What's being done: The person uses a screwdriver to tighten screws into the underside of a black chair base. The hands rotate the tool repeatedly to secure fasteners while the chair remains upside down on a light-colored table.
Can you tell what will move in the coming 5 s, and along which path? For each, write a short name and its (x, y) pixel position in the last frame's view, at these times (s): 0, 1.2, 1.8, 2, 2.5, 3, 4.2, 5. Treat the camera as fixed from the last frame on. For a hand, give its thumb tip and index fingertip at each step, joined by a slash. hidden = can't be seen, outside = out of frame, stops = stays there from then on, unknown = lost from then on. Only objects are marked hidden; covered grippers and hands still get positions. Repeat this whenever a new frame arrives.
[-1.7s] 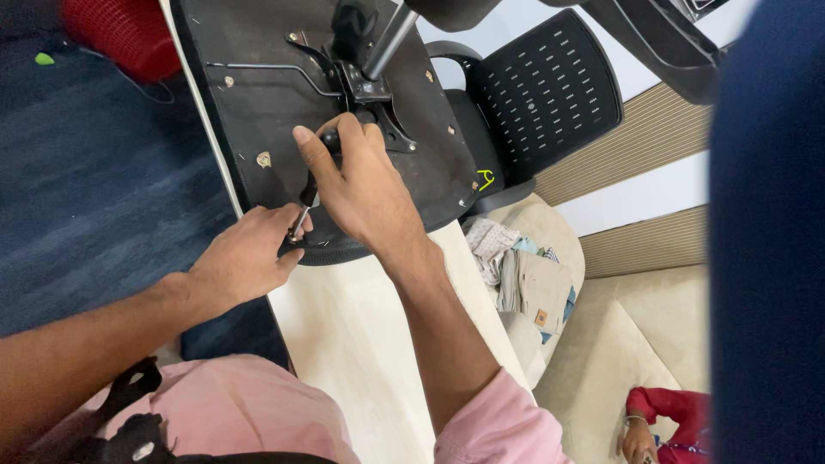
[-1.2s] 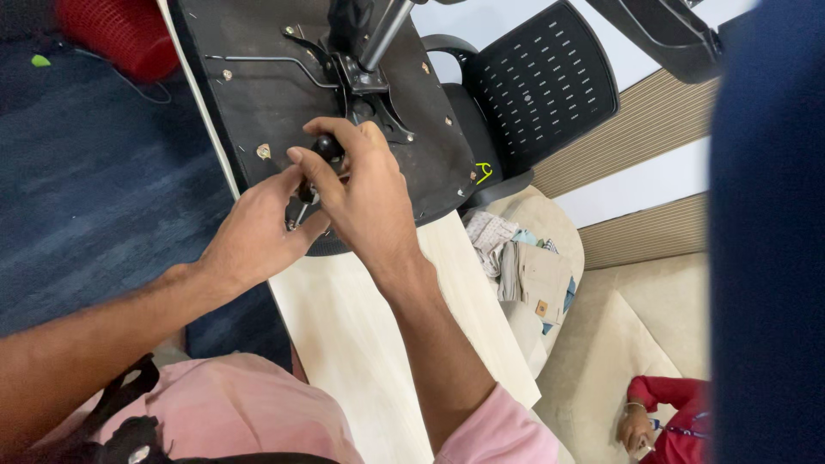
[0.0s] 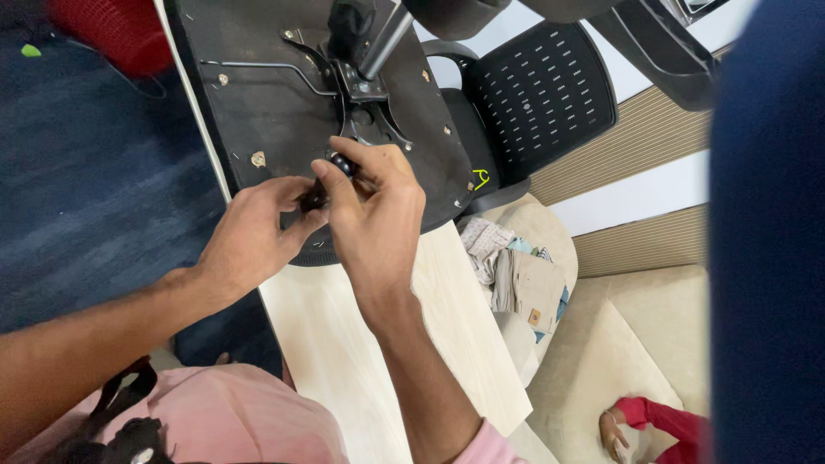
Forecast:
black-handled screwdriver: (320, 191) (329, 199) (325, 186) (325, 187) (320, 190) (326, 194) (331, 208) (332, 199)
left hand: (326, 213)/(320, 191) (341, 218)/(332, 191) (330, 210)/(322, 180) (333, 211)/(323, 173) (332, 216)/(325, 172) (350, 216)/(338, 170) (345, 223)/(350, 212) (340, 219)/(341, 207)
right hand: (322, 164)/(331, 143) (339, 173)/(341, 128) (345, 178)/(333, 143) (334, 172)/(324, 134) (319, 177)/(327, 146) (340, 167)/(351, 158) (318, 200)/(319, 157) (314, 206)/(334, 163)

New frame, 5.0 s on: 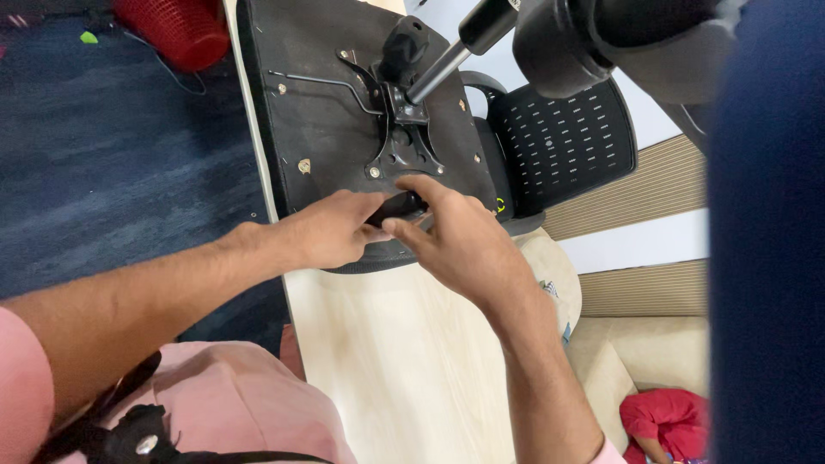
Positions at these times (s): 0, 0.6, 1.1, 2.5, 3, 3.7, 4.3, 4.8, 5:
left hand: (385, 232)/(386, 221) (399, 236)/(397, 228) (391, 244)/(380, 233) (386, 235)/(377, 218) (387, 233)/(377, 213) (377, 232)/(381, 210) (370, 222)/(377, 202) stops
right hand: (381, 218)/(398, 180) (388, 205)/(410, 213) (395, 205)/(418, 225) (387, 181)/(405, 191) (383, 186)/(398, 193) (406, 226)/(402, 197) (411, 208)/(410, 185) (407, 206)/(410, 187) (405, 202)/(409, 183)

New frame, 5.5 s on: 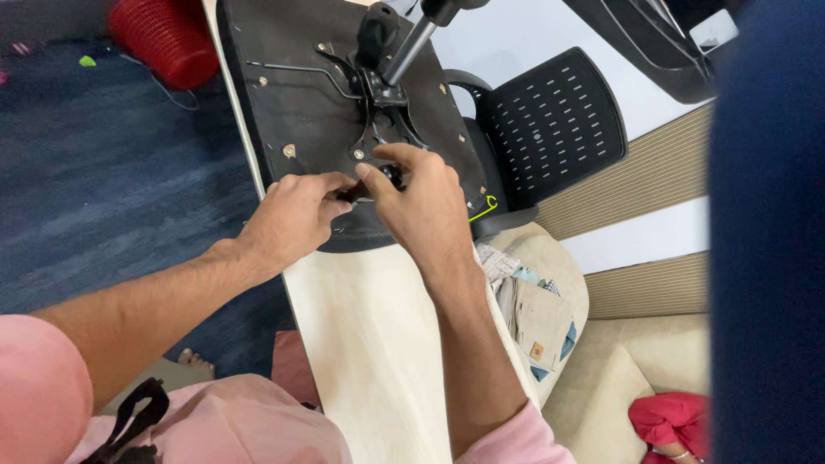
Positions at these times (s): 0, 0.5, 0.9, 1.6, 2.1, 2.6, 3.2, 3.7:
left hand: (346, 202)/(356, 181) (349, 202)/(356, 189) (350, 204)/(354, 189) (363, 211)/(355, 200) (365, 203)/(364, 178) (369, 197)/(371, 180) (367, 199)/(371, 185) (391, 218)/(376, 188)
right hand: (364, 170)/(378, 155) (362, 167)/(373, 164) (365, 177)/(363, 156) (356, 182)/(352, 157) (363, 173)/(353, 147) (382, 172)/(381, 146) (382, 162)/(400, 166) (373, 179)/(399, 188)

